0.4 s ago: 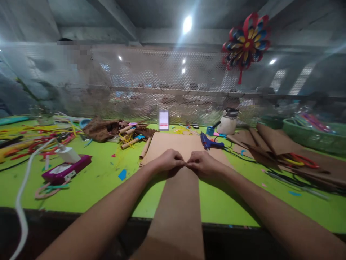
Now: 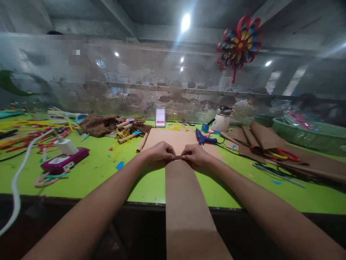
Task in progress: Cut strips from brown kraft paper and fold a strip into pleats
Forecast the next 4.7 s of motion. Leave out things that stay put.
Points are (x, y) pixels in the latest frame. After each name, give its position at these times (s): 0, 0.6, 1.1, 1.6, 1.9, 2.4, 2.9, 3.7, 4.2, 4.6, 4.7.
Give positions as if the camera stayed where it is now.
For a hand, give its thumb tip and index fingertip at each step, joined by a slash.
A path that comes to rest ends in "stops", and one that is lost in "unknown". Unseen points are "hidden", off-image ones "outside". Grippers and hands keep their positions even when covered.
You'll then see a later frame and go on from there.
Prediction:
brown kraft paper strip: (187, 208) (182, 199) (185, 202) (190, 189) (174, 194) (173, 200) (179, 201) (178, 202) (174, 203) (176, 203) (177, 202)
left hand: (177, 159)/(175, 160) (172, 160)/(172, 160) (170, 160)/(171, 160) (173, 156)/(175, 155) (180, 161)/(180, 161) (181, 155)/(178, 159) (173, 155)/(175, 155) (174, 156)/(175, 157) (174, 155)/(176, 156) (172, 155)/(176, 157) (170, 157)/(176, 158)
right hand: (182, 159)/(181, 159) (182, 159)/(182, 160) (186, 160)/(185, 161) (185, 158)/(177, 149) (181, 158)/(180, 155) (180, 157)/(181, 160) (178, 156)/(178, 157) (182, 156)/(180, 158) (184, 158)/(185, 160) (187, 163)/(186, 160) (187, 164)/(187, 161)

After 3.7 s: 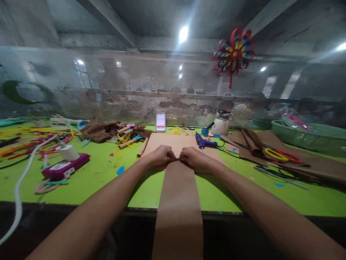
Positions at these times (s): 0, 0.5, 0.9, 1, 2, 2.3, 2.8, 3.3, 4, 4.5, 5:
brown kraft paper strip: (180, 207) (175, 207) (178, 208) (178, 207) (180, 204) (179, 202) (181, 201) (185, 197) (190, 196) (197, 197) (201, 198)
right hand: (183, 159)/(181, 162) (185, 161)/(186, 163) (188, 166)/(187, 164) (188, 167)/(187, 164) (186, 161)/(186, 162) (183, 158)/(183, 159) (181, 158)/(181, 161) (184, 146)/(188, 159) (182, 151)/(185, 156) (184, 152)/(185, 154) (186, 151)/(190, 156)

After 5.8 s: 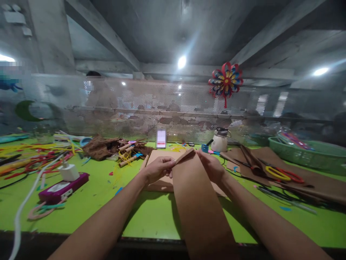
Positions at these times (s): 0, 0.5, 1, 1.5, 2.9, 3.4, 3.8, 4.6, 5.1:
brown kraft paper strip: (198, 206) (178, 209) (179, 230) (186, 232) (184, 235) (173, 233) (175, 225) (193, 195) (196, 219)
left hand: (177, 163)/(175, 169) (185, 176)/(187, 181) (182, 179)/(180, 184) (177, 180)/(177, 180) (171, 183)/(171, 183) (177, 178)/(173, 181) (174, 178)/(172, 181) (179, 177)/(174, 182) (184, 171)/(182, 176)
right hand: (196, 153)/(186, 154) (187, 169)/(186, 174) (182, 180)/(185, 185) (181, 179)/(180, 181) (188, 183)/(189, 185) (186, 181)/(188, 182) (185, 182)/(185, 183) unknown

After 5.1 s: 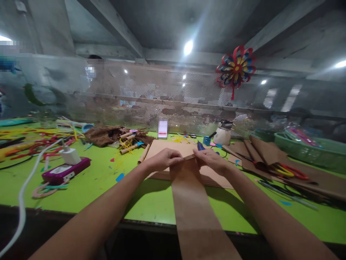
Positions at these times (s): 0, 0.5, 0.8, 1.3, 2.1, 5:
brown kraft paper strip: (194, 207) (197, 205) (208, 203) (199, 206) (203, 208) hidden
left hand: (184, 160)/(182, 165) (185, 158)/(183, 162) (185, 158)/(184, 163) (178, 164)/(183, 164) (179, 162)/(178, 166) unknown
right hand: (194, 149)/(197, 164) (191, 154)/(191, 160) (191, 155)/(189, 157) (191, 160)/(188, 161) (193, 158)/(193, 162) unknown

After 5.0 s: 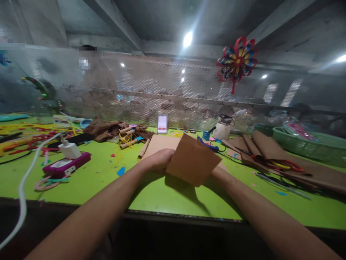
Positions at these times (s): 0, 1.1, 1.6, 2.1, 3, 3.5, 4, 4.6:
brown kraft paper strip: hidden (195, 182) (193, 198) (194, 197) (200, 196) (204, 196) (205, 198) (208, 197)

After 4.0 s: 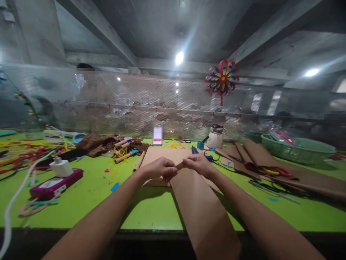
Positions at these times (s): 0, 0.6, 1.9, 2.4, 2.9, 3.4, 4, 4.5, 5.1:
brown kraft paper strip: (202, 211) (205, 210) (204, 203) (186, 208) (177, 214) (177, 223) stops
left hand: (180, 170)/(173, 177) (178, 173)/(173, 176) (178, 166)/(178, 173) (181, 173)/(182, 176) (176, 174)/(172, 181) (173, 174)/(173, 176) (170, 175)/(170, 177) (171, 175)/(169, 177) (169, 177)/(169, 177)
right hand: (184, 160)/(187, 168) (185, 160)/(191, 167) (188, 164)/(179, 161) (185, 168)/(183, 170) (183, 174)/(177, 176) (179, 175)/(177, 176) (186, 177)/(185, 178) (180, 177)/(182, 176) (184, 177)/(184, 178)

